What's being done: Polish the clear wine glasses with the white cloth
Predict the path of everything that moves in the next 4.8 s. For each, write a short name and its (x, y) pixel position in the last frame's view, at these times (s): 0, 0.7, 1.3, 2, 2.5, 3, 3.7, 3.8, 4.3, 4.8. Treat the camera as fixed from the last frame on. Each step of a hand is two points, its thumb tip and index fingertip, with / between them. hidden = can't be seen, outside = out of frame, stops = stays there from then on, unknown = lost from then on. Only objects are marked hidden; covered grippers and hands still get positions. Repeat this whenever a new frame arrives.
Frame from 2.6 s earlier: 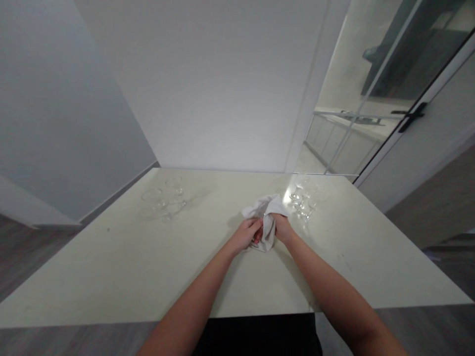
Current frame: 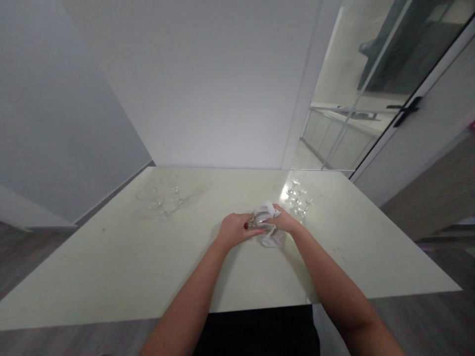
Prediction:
white cloth: (269, 223) (269, 233) (270, 235) (263, 226) (263, 222) (262, 223) (259, 224) (261, 222) (265, 217) (252, 225)
clear wine glass: (255, 222) (252, 219) (254, 216) (249, 220) (250, 219) (249, 216) (247, 222) (248, 221) (248, 216) (237, 208)
left hand: (263, 233)/(253, 226) (253, 223)/(252, 211) (260, 219)/(253, 206) (256, 218)/(248, 220) (257, 220)/(252, 216) (257, 220)/(250, 210) (255, 216)/(251, 221) (254, 217)/(251, 221) (257, 221)/(249, 213) (227, 204)/(246, 205)
right hand: (262, 222)/(258, 218) (256, 222)/(254, 219) (257, 213)/(253, 214) (254, 224)/(255, 224) (255, 223)/(254, 224) unknown

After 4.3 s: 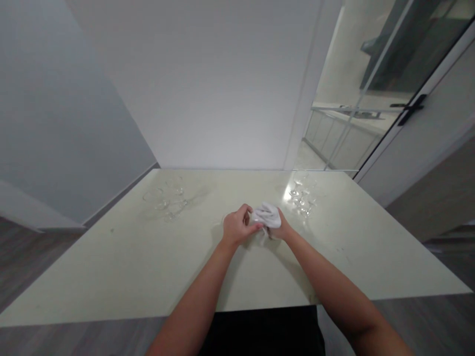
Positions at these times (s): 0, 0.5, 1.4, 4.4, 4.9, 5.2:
white cloth: (269, 218) (255, 226) (262, 228) (273, 217) (265, 227) (262, 233)
clear wine glass: (251, 217) (240, 209) (247, 210) (254, 221) (260, 224) (248, 211)
left hand: (261, 221)/(252, 214) (231, 204)/(249, 206) (256, 208)/(251, 203) (276, 242)/(255, 201) (276, 239)/(263, 206) (263, 222)/(247, 194)
right hand: (258, 220)/(260, 219) (246, 231)/(245, 222) (253, 228)/(249, 221) (263, 218)/(256, 212) unknown

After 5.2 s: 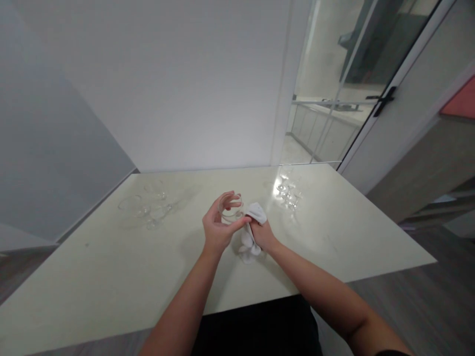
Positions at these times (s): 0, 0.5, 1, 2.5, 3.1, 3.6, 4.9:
white cloth: (251, 230) (242, 238) (245, 246) (242, 238) (259, 217) hidden (255, 219)
clear wine glass: (233, 211) (259, 182) (272, 179) stops
clear wine glass: (156, 190) (156, 190) (156, 190) (161, 185) (199, 174) (235, 202) (244, 218)
left hand: (249, 220)/(231, 193) (266, 181)/(256, 173) (278, 178)/(268, 170) (186, 177)/(167, 173) (213, 180)/(199, 164) (240, 209)/(240, 188) (245, 219)/(248, 207)
right hand: (247, 216)/(241, 214) (234, 231)/(229, 231) (234, 230)/(227, 227) (233, 228)/(229, 226) (279, 204)/(255, 206) unknown

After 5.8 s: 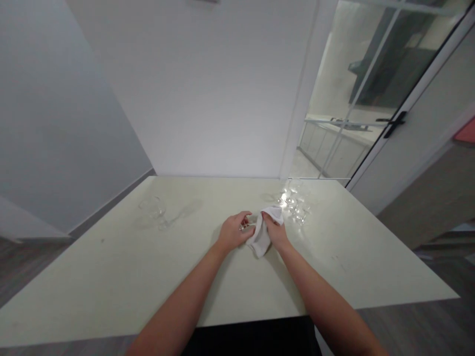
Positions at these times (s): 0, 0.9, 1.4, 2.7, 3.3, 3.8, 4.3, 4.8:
left hand: (253, 228)/(252, 217) (251, 232)/(254, 219) (254, 230)/(257, 219) (254, 228)/(253, 215) (256, 229)/(258, 222) (256, 223)/(258, 228) (257, 226)/(256, 227) (253, 220)/(251, 218)

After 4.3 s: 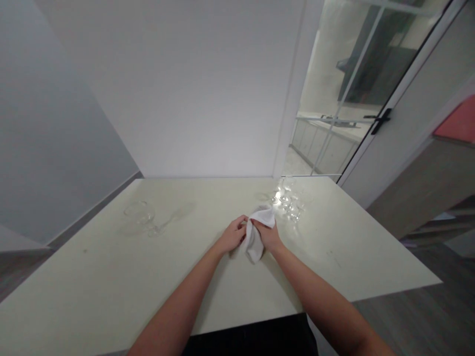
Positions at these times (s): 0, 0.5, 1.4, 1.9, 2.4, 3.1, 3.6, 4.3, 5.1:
white cloth: (257, 232) (258, 232) (256, 237) (256, 240) (253, 244) stops
left hand: (252, 227)/(251, 227) (248, 221)/(246, 218) (250, 231)/(250, 216) (250, 235)/(249, 218) (247, 224)/(245, 227) (251, 226)/(247, 230) (252, 228)/(249, 223) stops
right hand: (253, 221)/(255, 220) (256, 218)/(256, 215) (249, 222)/(249, 222) (254, 226)/(252, 225) (253, 232)/(252, 234) stops

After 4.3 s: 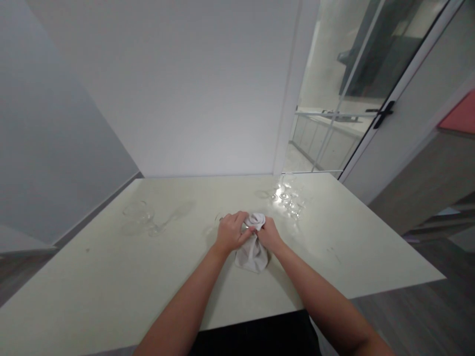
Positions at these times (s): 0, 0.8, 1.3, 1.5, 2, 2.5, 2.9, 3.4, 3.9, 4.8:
white cloth: (253, 243) (254, 243) (254, 242) (254, 241) (250, 238) (248, 251) (249, 241) (253, 234) (246, 252) (246, 245)
clear wine glass: (244, 226) (245, 226) (243, 224) (243, 223) (239, 214) stops
left hand: (254, 227)/(248, 219) (254, 228)/(247, 221) (251, 225)/(244, 221) (251, 225)/(245, 219) (245, 222)/(244, 213) (233, 210)/(247, 209) (238, 209)/(244, 207) (244, 212)/(240, 206) (238, 211)/(244, 207) (242, 215)/(234, 199)
right hand: (254, 226)/(250, 227) (252, 227)/(253, 229) (247, 233)/(248, 227) (249, 225)/(247, 225) (243, 233)/(241, 222) (244, 230)/(242, 230) (246, 230)/(243, 228) (254, 230)/(249, 227) (241, 232)/(238, 231) (248, 219)/(245, 220)

